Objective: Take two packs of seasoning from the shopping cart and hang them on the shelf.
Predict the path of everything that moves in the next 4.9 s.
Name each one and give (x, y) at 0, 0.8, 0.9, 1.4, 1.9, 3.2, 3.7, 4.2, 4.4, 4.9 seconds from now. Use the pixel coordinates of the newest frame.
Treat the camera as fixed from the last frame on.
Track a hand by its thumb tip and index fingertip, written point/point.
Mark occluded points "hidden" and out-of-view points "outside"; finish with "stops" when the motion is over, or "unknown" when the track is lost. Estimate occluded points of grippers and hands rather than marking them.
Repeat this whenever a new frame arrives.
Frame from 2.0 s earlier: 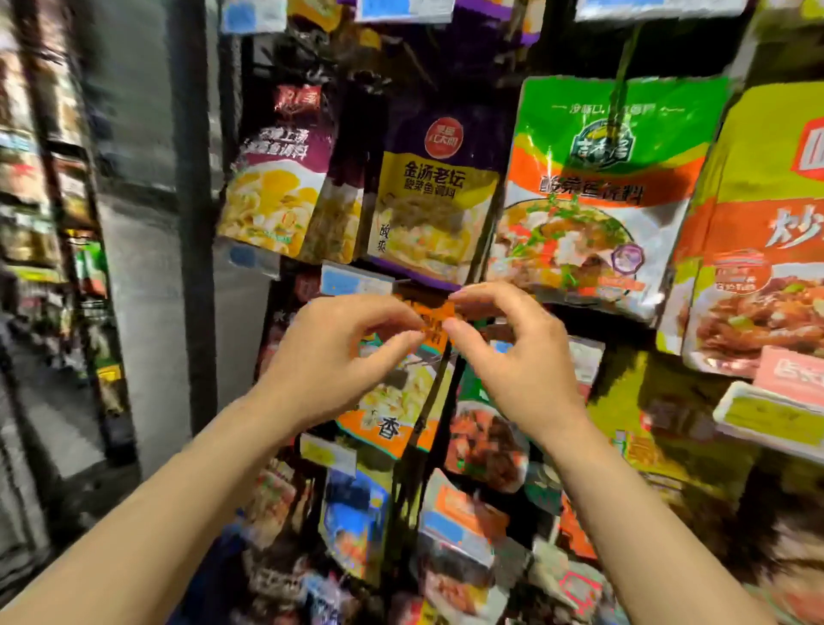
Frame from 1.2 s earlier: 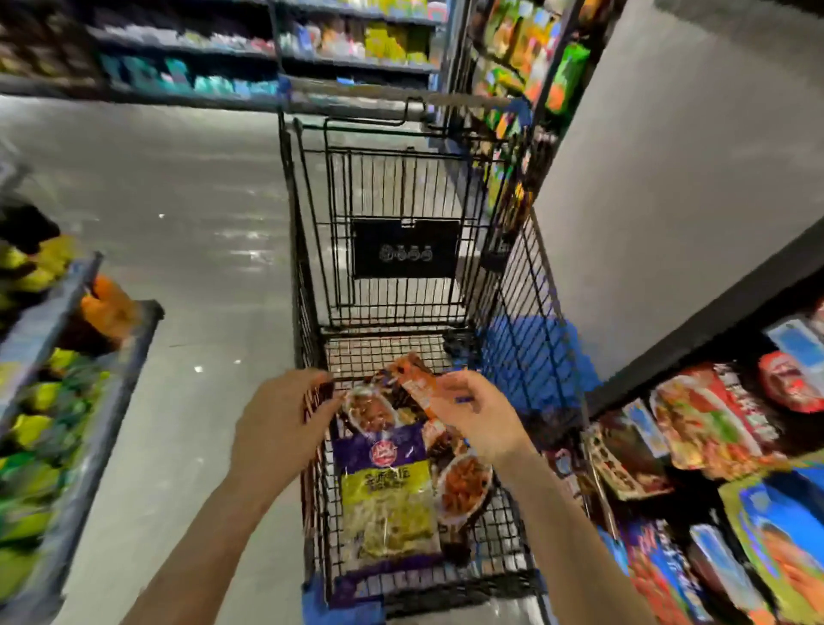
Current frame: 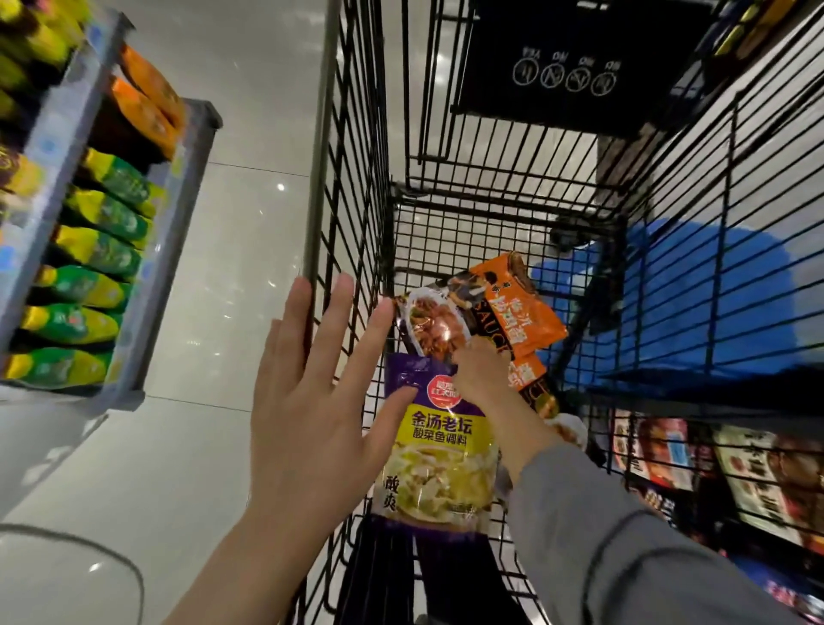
purple and yellow seasoning pouch: (438, 448) (430, 371) (429, 379) (461, 373) (457, 355) (433, 339) (446, 360) (439, 355) stops
orange and black sauce pouch: (479, 316) (479, 316) (479, 316) (479, 316) (472, 316) (499, 421) (510, 423) (505, 426) (508, 425) (525, 452)
left hand: (405, 378)/(376, 301) (398, 385)/(397, 381) (387, 385)/(394, 382) (344, 397)/(396, 355) (345, 393)/(399, 346) (344, 392)/(393, 346) (340, 398)/(387, 352) (341, 396)/(387, 352) (342, 392)/(388, 347) (347, 405)/(383, 356)
right hand: (457, 371)/(456, 360) (447, 399)/(449, 401) (452, 398)/(454, 397) (523, 287)/(523, 283) (549, 323)/(547, 323) (510, 339)/(502, 324) (508, 343)/(499, 327) (500, 340)/(494, 329) (505, 349)/(501, 343) (540, 369)/(528, 364)

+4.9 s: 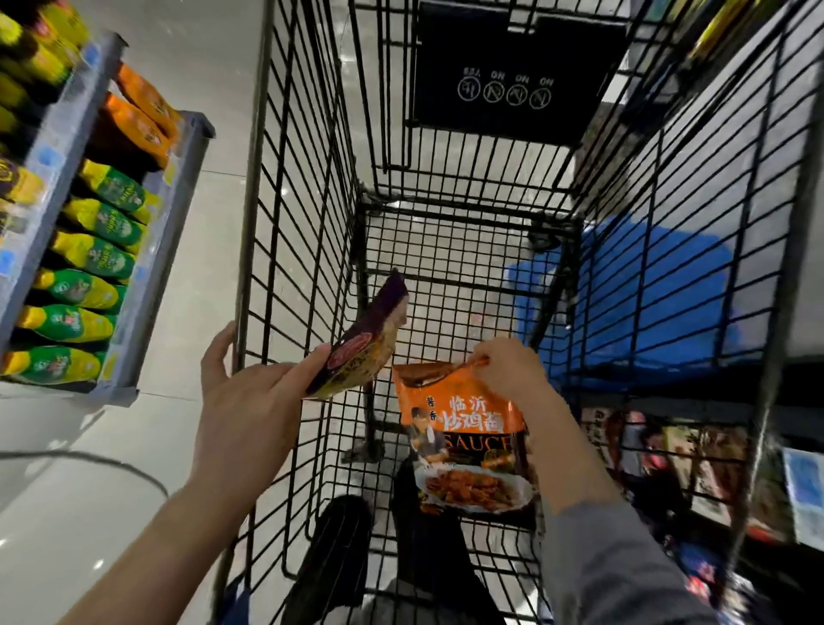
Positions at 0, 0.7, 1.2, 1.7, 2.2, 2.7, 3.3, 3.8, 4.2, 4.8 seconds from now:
purple and yellow seasoning pouch: (364, 341) (330, 477) hidden hidden hidden hidden hidden hidden hidden hidden
orange and black sauce pouch: (466, 438) (451, 607) hidden hidden hidden hidden hidden hidden hidden hidden
left hand: (271, 386)/(308, 345) (297, 425)/(351, 388) unknown
right hand: (475, 361)/(467, 357) outside unknown

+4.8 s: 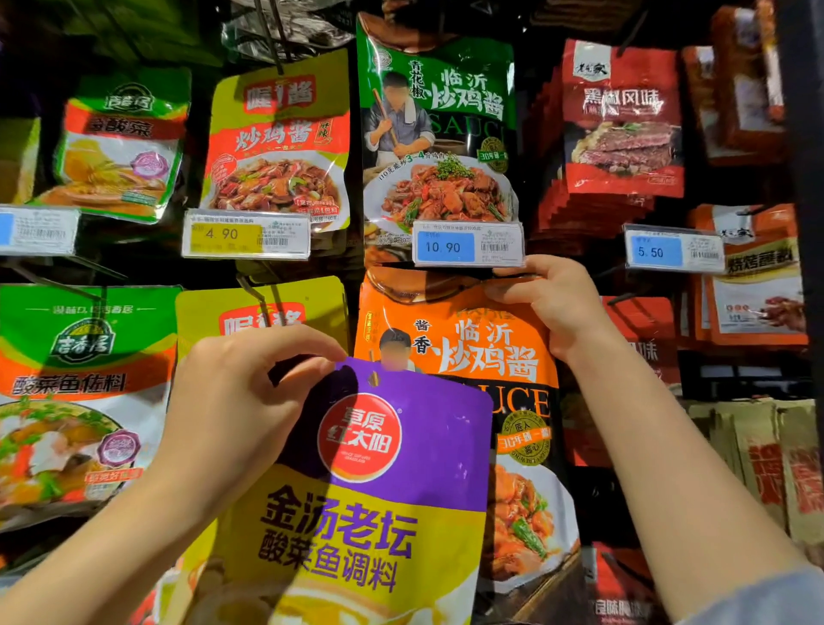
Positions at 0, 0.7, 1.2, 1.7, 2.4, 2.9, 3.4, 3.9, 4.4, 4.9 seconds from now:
purple and yellow seasoning pouch: (348, 522) (332, 525) (239, 586) outside hidden hidden outside outside outside outside
orange and black sauce pouch: (487, 412) (499, 429) (446, 406) (446, 406) (446, 406) hidden hidden hidden hidden hidden
left hand: (332, 361)/(345, 358) (318, 355)/(326, 352) (228, 392)/(222, 357) (192, 448)/(191, 418) outside unknown
right hand: (483, 298)/(489, 271) (473, 301)/(513, 278) (395, 458)/(409, 381) (400, 447)/(412, 372) outside outside outside outside outside outside

